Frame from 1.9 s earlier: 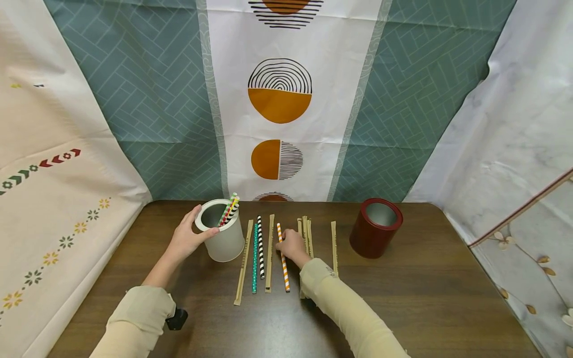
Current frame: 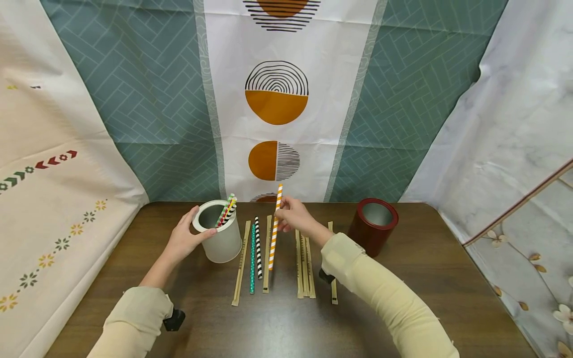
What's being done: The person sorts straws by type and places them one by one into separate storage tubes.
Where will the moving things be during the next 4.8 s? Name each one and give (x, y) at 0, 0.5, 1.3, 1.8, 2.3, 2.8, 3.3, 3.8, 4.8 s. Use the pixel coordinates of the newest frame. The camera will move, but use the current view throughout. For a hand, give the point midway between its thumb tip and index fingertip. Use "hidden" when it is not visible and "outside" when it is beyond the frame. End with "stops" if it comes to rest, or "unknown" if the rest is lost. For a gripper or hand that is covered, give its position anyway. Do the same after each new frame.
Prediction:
orange and white striped straw: (276, 228) (266, 202) (249, 183) (239, 199) (235, 207) (230, 213) stops
right hand: (275, 212) (266, 191) (253, 174) (242, 191) (240, 197) (234, 203) (230, 211) (237, 213) (248, 230)

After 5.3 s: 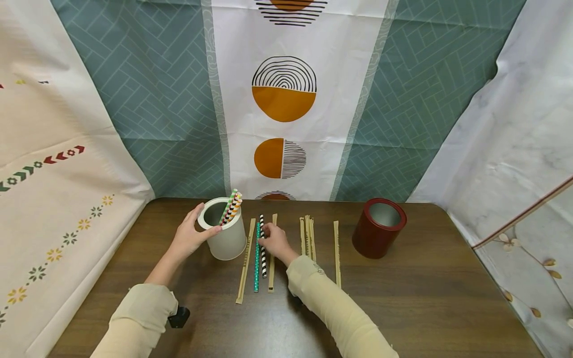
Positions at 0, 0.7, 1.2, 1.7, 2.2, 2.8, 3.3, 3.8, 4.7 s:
black and white striped straw: (263, 247) (264, 249) (266, 253) (265, 253) (268, 259) (270, 259) (272, 242) (271, 221) (262, 189)
brown paper-wrapped straw: (272, 256) (280, 261) (282, 263) (282, 264) (285, 268) stops
right hand: (257, 235) (260, 243) (260, 241) (260, 243) (262, 251) (263, 249) (267, 230) (269, 210) (263, 183)

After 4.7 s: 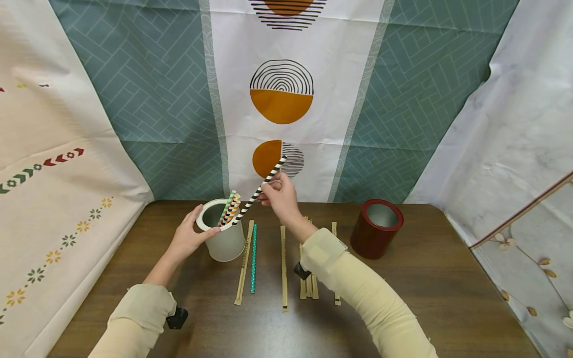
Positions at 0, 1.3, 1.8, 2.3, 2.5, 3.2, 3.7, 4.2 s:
black and white striped straw: (260, 190) (232, 209) (227, 212) stops
right hand: (261, 184) (235, 205) (235, 211) (243, 213) (246, 217) (250, 237) (250, 241) (250, 247)

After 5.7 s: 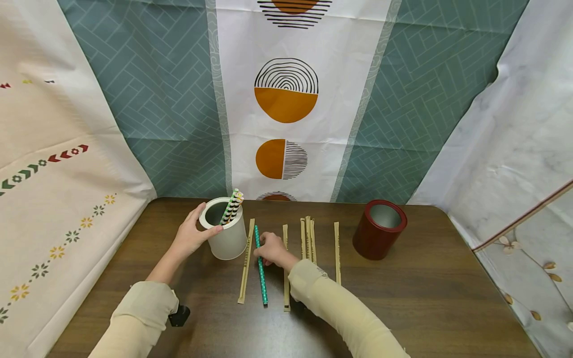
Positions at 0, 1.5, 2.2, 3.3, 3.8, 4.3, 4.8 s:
teal patterned straw: (261, 265) (254, 186) (246, 196) (232, 215) stops
right hand: (254, 248) (257, 175) (249, 186) (247, 207) (265, 212) (296, 215) (333, 208)

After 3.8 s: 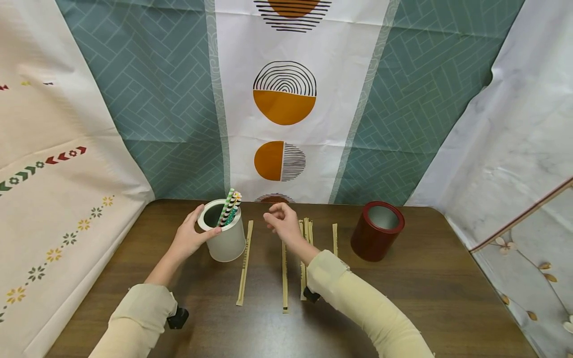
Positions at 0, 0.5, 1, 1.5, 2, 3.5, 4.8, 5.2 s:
brown paper-wrapped straw: (245, 263) (245, 263) (245, 263) (245, 263) (245, 263) (257, 260) (267, 260) (269, 261)
right hand: (263, 213) (295, 216) (331, 210) (366, 205) (385, 212) (392, 219) stops

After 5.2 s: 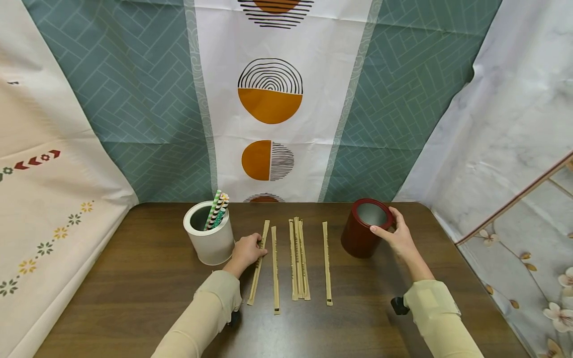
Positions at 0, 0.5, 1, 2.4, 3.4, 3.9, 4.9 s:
brown paper-wrapped straw: (259, 263) (260, 263) (258, 260) (290, 193) (329, 185) (346, 196) (358, 209)
left hand: (261, 247) (259, 249) (259, 245) (281, 181) (318, 177) (336, 185) (322, 196)

